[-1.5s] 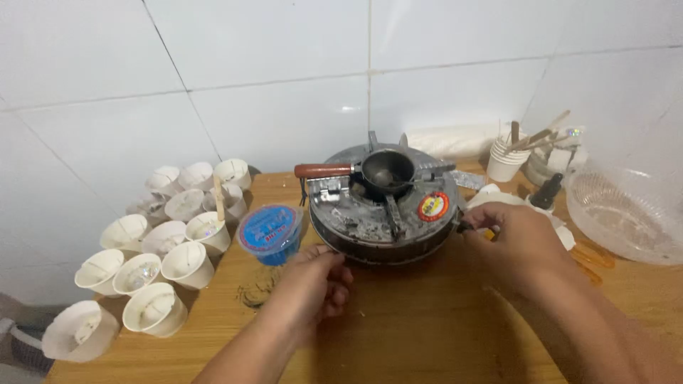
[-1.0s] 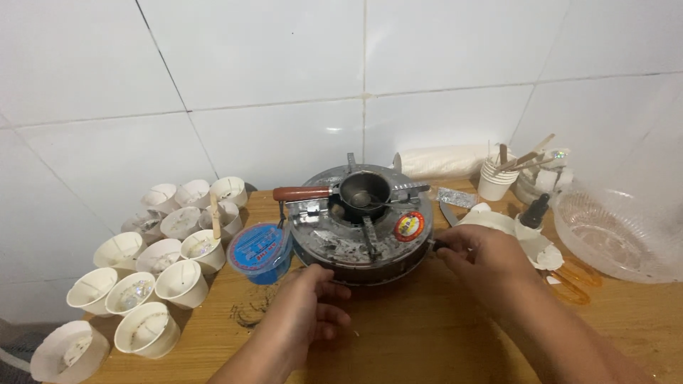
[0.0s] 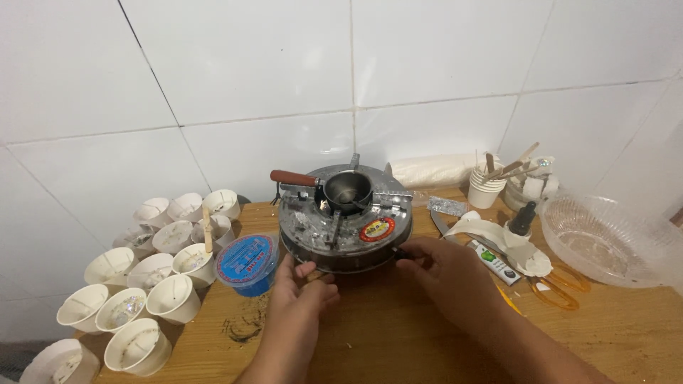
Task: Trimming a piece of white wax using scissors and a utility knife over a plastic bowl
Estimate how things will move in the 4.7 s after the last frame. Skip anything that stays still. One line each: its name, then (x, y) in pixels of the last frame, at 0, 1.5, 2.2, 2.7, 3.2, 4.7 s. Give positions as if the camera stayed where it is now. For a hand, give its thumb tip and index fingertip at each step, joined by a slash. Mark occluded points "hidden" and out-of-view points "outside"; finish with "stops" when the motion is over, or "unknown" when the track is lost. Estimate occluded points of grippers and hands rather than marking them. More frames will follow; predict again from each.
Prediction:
round metal portable stove: (346, 227) (345, 216) (344, 217) (338, 217) stops
small metal pot with wooden handle: (347, 192) (338, 180) (339, 180) (334, 184) (331, 183) (325, 185)
left hand: (323, 287)/(315, 249) (289, 183)/(305, 160) (301, 176)/(307, 178) (296, 183)/(295, 183) (296, 198)/(301, 191) (286, 261)/(251, 253)
right hand: (401, 264)/(396, 251) (410, 263)/(390, 219) (402, 262)/(388, 236) (387, 276)/(374, 240) (389, 280)/(369, 242) (425, 255)/(428, 259)

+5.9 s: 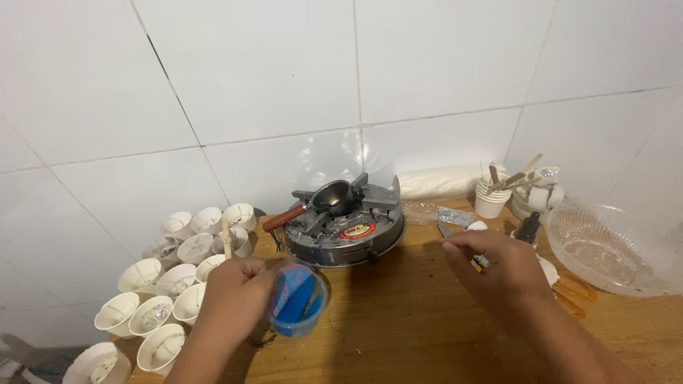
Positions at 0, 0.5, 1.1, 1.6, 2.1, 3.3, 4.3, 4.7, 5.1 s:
blue plastic tub: (296, 300) (340, 336) (389, 315) (351, 314) (361, 320) (365, 316) (444, 299) (591, 240) (593, 248)
clear plastic bowl: (605, 250) (605, 250) (605, 250) (623, 249) (635, 242) (443, 334) (443, 334) (443, 334) (434, 329)
left hand: (290, 262)/(262, 295) (318, 311)/(309, 320) (360, 304)/(360, 315) (325, 295)/(323, 305) (371, 334)/(367, 293) (363, 330)/(375, 310) (394, 288)/(373, 252) (373, 304)/(357, 283) (359, 315)/(373, 307)
right hand: (450, 248)/(448, 251) (444, 256)/(440, 255) (597, 179)/(590, 212) (655, 230)/(675, 248) outside (446, 266)/(470, 278) (445, 276)/(432, 264) (604, 219)/(607, 230) (620, 226)/(614, 254)

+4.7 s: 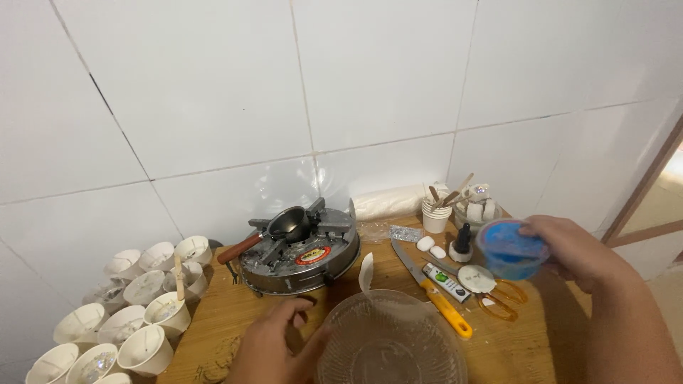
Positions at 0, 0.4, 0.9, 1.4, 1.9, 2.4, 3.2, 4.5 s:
clear plastic bowl: (391, 350) (383, 345) (365, 353) (358, 355) (369, 355) (375, 354) (364, 350) (364, 350)
white wax piece with glitter: (479, 192) (479, 192) (479, 192) (479, 192) (479, 192) (479, 186) (375, 314) (367, 314)
left hand: (329, 327)/(314, 307) (316, 339)/(330, 330) (298, 341)/(320, 318) (297, 339)/(310, 312) (319, 343)/(321, 313) (328, 346)/(322, 317) (364, 324)/(356, 283) (363, 324)/(360, 295)
right hand: (525, 228)/(528, 238) (539, 233)/(539, 258) (538, 231)/(542, 257) (529, 239)/(544, 247) (499, 199)/(494, 168) (484, 189)/(483, 181) (366, 322)/(370, 306) (438, 282)/(455, 284)

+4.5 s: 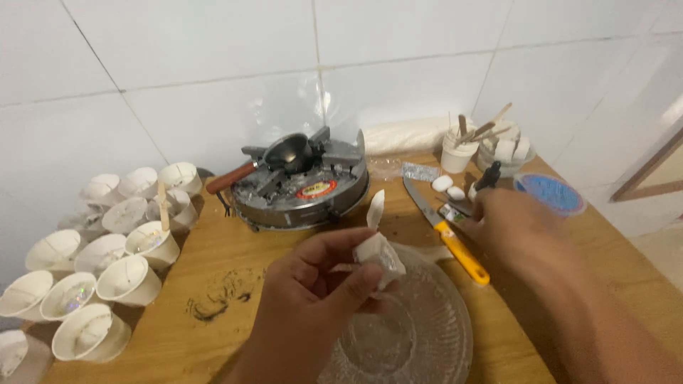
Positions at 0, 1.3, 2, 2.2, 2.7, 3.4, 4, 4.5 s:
round metal portable stove: (301, 188) (301, 188) (301, 188) (301, 188) (301, 188) (300, 188) (301, 188) (276, 197)
white wax piece with glitter: (379, 259) (364, 276) (338, 253) (338, 252) (367, 265) (354, 300) stops
orange-handled scissors: hidden (497, 249) (506, 224) (499, 220) (442, 208) (438, 220) (423, 225) (428, 217)
left hand: (377, 271)/(373, 236) (360, 295)/(373, 269) (337, 268)/(341, 249) (340, 268)/(338, 246) (370, 283)/(374, 258) (270, 218)/(261, 220) (255, 221)/(252, 213) (203, 209)/(209, 199)
right hand: (459, 227)/(478, 229) (497, 271)/(538, 268) (492, 234)/(529, 245) (494, 235)/(522, 241) (431, 232)/(447, 231) (434, 246)/(445, 236) (415, 256)/(414, 239) (420, 251)/(416, 234)

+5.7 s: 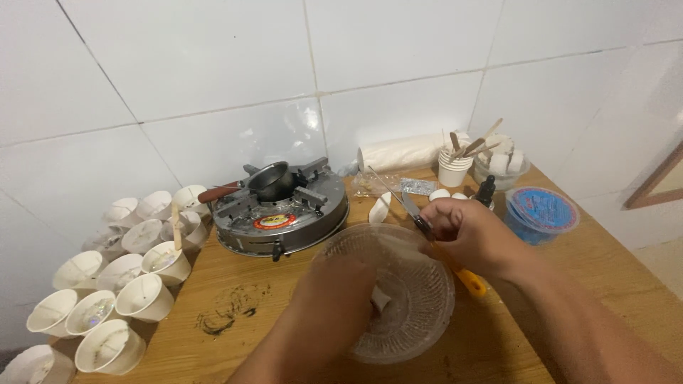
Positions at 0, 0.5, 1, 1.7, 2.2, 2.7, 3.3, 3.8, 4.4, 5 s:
white wax piece with glitter: (379, 299) (379, 292) (345, 226) (344, 225) (344, 223) (343, 223) (348, 223) (346, 220) stops
orange-handled scissors: (419, 222) (419, 225) (439, 196) (394, 253) (394, 255) (395, 256) (400, 258) stops
left hand: (363, 299)/(368, 290) (378, 303)/(364, 307) (362, 235)/(350, 215) (350, 235)/(330, 202) (350, 231)/(345, 211) (355, 231)/(346, 214) (358, 235)/(350, 215) (358, 232)/(350, 213) (353, 232)/(347, 208) (350, 226)/(348, 206)
right hand: (415, 248)/(417, 236) (416, 248)/(418, 239) (434, 222)/(440, 195) (380, 283)/(390, 260) (381, 284)/(385, 265) (382, 285)/(386, 266) (384, 283)/(387, 266) (383, 281)/(392, 270) stops

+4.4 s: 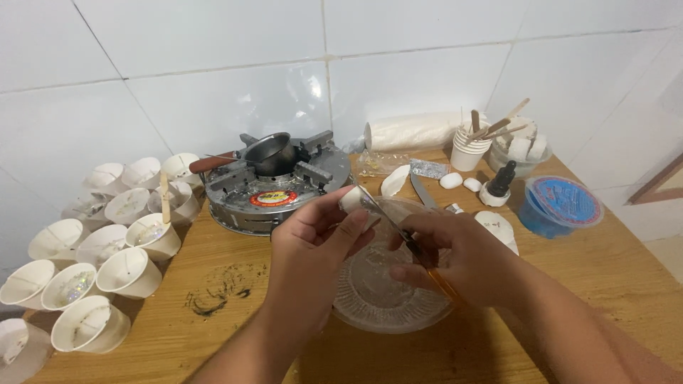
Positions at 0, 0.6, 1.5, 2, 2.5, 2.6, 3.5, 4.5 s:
white wax piece with glitter: (357, 203) (359, 201) (358, 204) (368, 211) (365, 208) (367, 211) (374, 217) (374, 217)
left hand: (363, 217)/(356, 190) (360, 211)/(357, 188) (350, 205)/(356, 185) (361, 212)/(367, 188) (356, 210)/(367, 187) (356, 214)/(365, 187) (365, 215)/(379, 197) (363, 213)/(378, 197)
right hand: (389, 275)/(398, 257) (391, 271)/(403, 260) (389, 264)/(405, 260) (392, 264)/(391, 247) (390, 261)/(405, 257) (391, 270)/(403, 255) (395, 274)/(398, 252) (394, 275)/(393, 251)

